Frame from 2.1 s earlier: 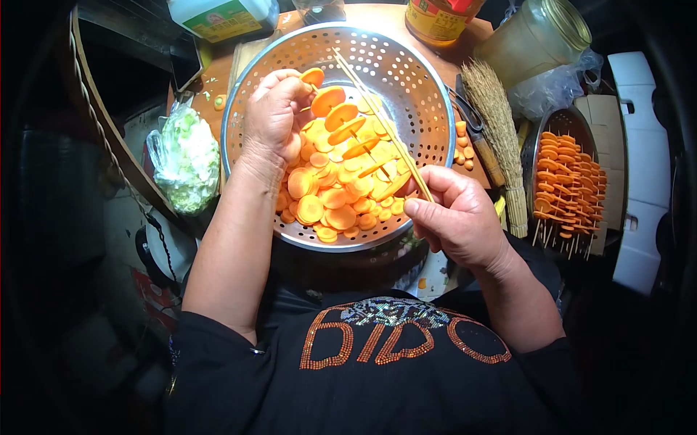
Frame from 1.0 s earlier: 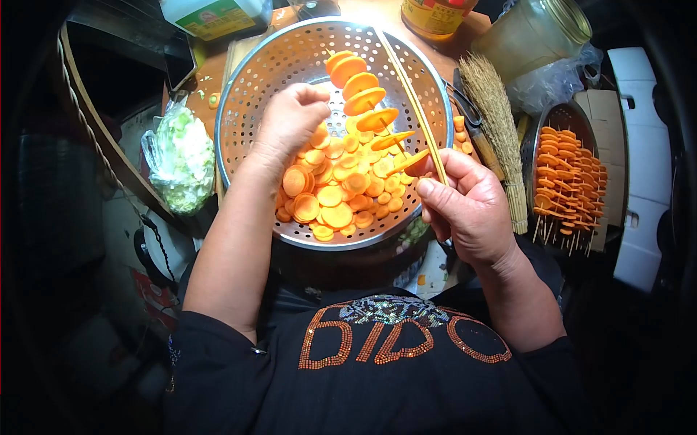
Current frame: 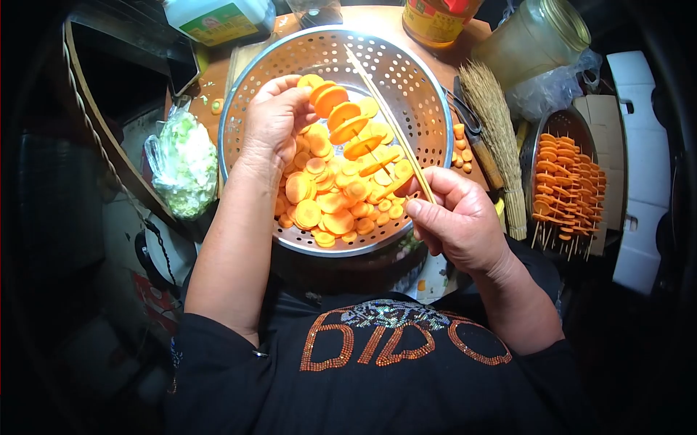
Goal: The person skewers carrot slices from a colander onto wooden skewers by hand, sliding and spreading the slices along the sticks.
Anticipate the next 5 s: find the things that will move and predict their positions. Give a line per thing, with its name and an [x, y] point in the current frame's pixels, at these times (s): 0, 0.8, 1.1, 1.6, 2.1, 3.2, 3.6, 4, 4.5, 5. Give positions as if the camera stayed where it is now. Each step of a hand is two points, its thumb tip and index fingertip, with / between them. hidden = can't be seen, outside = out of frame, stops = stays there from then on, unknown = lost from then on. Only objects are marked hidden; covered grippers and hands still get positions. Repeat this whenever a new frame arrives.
pair of bare wooden skewers: [392, 124] [390, 131] [389, 138] [392, 139] [393, 137] [386, 144] [385, 152] [387, 146] [389, 145] [393, 143]
round carrot slice: [321, 91] [321, 96] [329, 103] [345, 103] [347, 101] [347, 104] [349, 107] [347, 102] stops
round carrot slice: [310, 83] [305, 81] [315, 86] [335, 91] [337, 90] [338, 89] [339, 93] [339, 88] stops
left hand: [309, 89]/[305, 82] [302, 89]/[297, 80] [311, 94]/[311, 86] [332, 98]/[333, 90] [333, 97]/[336, 89] [334, 89]/[336, 87] [336, 89]/[343, 89] [330, 81]/[330, 77] stops
right hand: [409, 204]/[406, 199] [410, 211]/[408, 207] [412, 219]/[406, 215] [414, 224]/[413, 221] [414, 225]/[415, 220] [406, 229]/[410, 221] [406, 232]/[413, 225] [406, 231]/[409, 222] stops

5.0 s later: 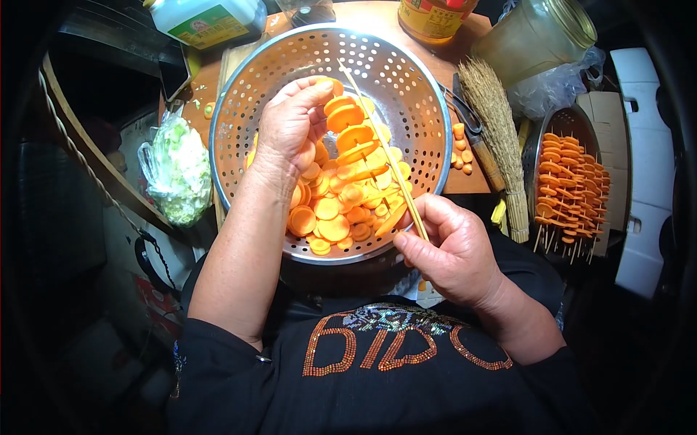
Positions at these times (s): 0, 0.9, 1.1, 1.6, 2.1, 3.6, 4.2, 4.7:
wooden skewer threaded with carrot slices: [363, 160] [358, 156] [355, 159] [356, 160] [357, 167] [336, 171] [334, 179] [337, 158]
pair of bare wooden skewers: [387, 150] [383, 147] [381, 146] [381, 149] [378, 162] [363, 153] [355, 157] [373, 145]
round carrot slice: [339, 104] [331, 101] [322, 109] [326, 109] [328, 118] [300, 117] [291, 116] [300, 102]
round carrot slice: [331, 87] [316, 80] [306, 80] [318, 84] [325, 85] [289, 90] [291, 103] [293, 94]
left hand: [324, 84]/[324, 81] [317, 83]/[315, 78] [305, 81]/[304, 76] [316, 85]/[318, 80] [319, 85]/[323, 86] [287, 95]/[286, 88] [275, 109]/[287, 99] [267, 112]/[271, 103]
right hand: [401, 241]/[402, 232] [399, 237]/[393, 229] [403, 239]/[397, 231] [403, 237]/[400, 230] [408, 246]/[411, 235] [393, 248]/[388, 240] [383, 255]/[379, 247] [388, 234]/[385, 225]

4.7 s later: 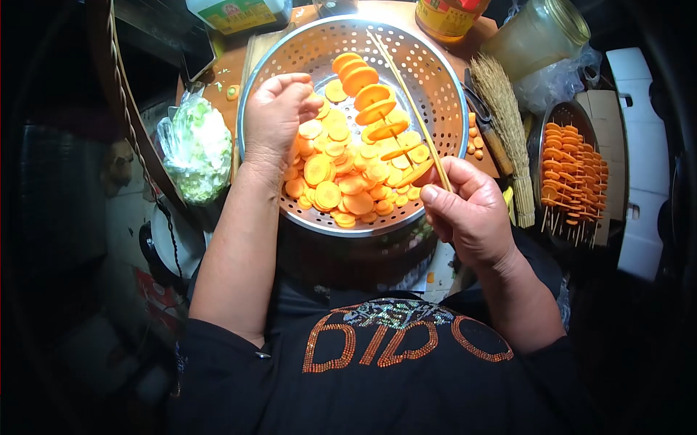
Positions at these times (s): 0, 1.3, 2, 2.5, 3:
wooden skewer threaded with carrot slices: [381, 120] [347, 138] [349, 140] [350, 142] [393, 137]
pair of bare wooden skewers: [414, 109] [373, 118] [376, 118] [376, 122] [421, 121]
round carrot slice: [352, 69] [302, 83] [305, 82] [312, 89] [364, 74]
round carrot slice: hidden [294, 71] [303, 73] [306, 80] [359, 61]
left hand: [307, 84]/[309, 78] [289, 78]/[286, 70] [288, 80]/[290, 75] [290, 81]/[295, 79] [274, 93]/[273, 85]
right hand: [427, 187]/[422, 182] [407, 201]/[402, 196] [407, 204]/[402, 199] [404, 205]/[400, 200] [434, 206]/[424, 198]

